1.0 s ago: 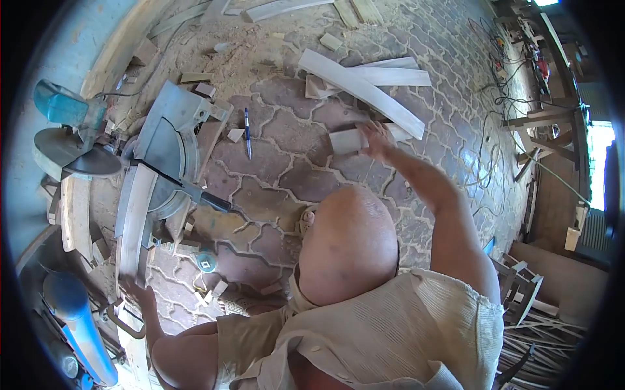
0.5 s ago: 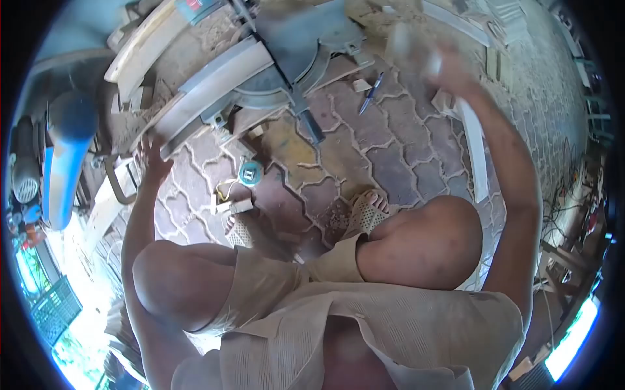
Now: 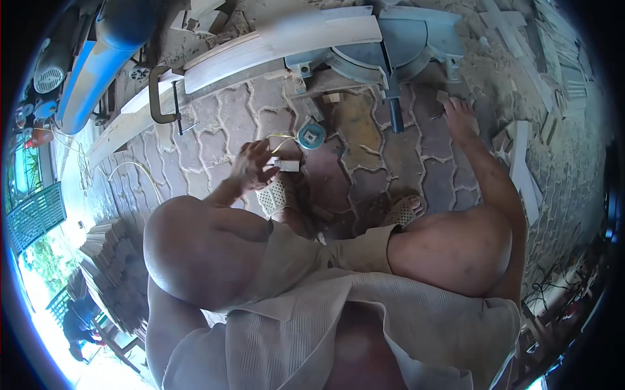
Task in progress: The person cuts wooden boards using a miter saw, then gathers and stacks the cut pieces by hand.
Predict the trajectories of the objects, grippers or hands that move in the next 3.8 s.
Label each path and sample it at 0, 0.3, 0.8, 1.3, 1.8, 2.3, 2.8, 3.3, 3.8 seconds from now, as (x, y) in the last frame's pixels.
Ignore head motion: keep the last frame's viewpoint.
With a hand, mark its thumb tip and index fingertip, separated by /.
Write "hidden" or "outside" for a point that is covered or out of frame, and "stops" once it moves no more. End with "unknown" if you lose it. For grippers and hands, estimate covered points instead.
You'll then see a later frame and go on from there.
long pale wooden board: (281, 45) (281, 45) (281, 45) (300, 50) (410, 173) (463, 160) (452, 174) (471, 162) (474, 162)
bunch of pale wooden boards: (522, 168) (522, 168) (522, 168) (522, 168) (522, 168) (517, 177) (490, 205) (492, 191) (491, 178)
blue and silver pen: (437, 115) (437, 115) (433, 102) (440, 138) hidden hidden hidden hidden hidden
left hand: (277, 168)/(277, 152) (276, 103)/(263, 90) (244, 91)/(235, 56) (225, 95)/(235, 76) (362, 201)/(360, 198) (470, 202)/(465, 198) (458, 219)/(453, 220) (470, 238)/(469, 230) (354, 225)/(356, 219)
right hand: (451, 115)/(444, 100) (441, 116)/(441, 101) (433, 106)/(443, 98) (446, 141)/(448, 136) (523, 178)/(528, 180) (522, 170)/(528, 168) (495, 199)/(494, 209) (475, 215)/(487, 213) (466, 208)/(481, 207)

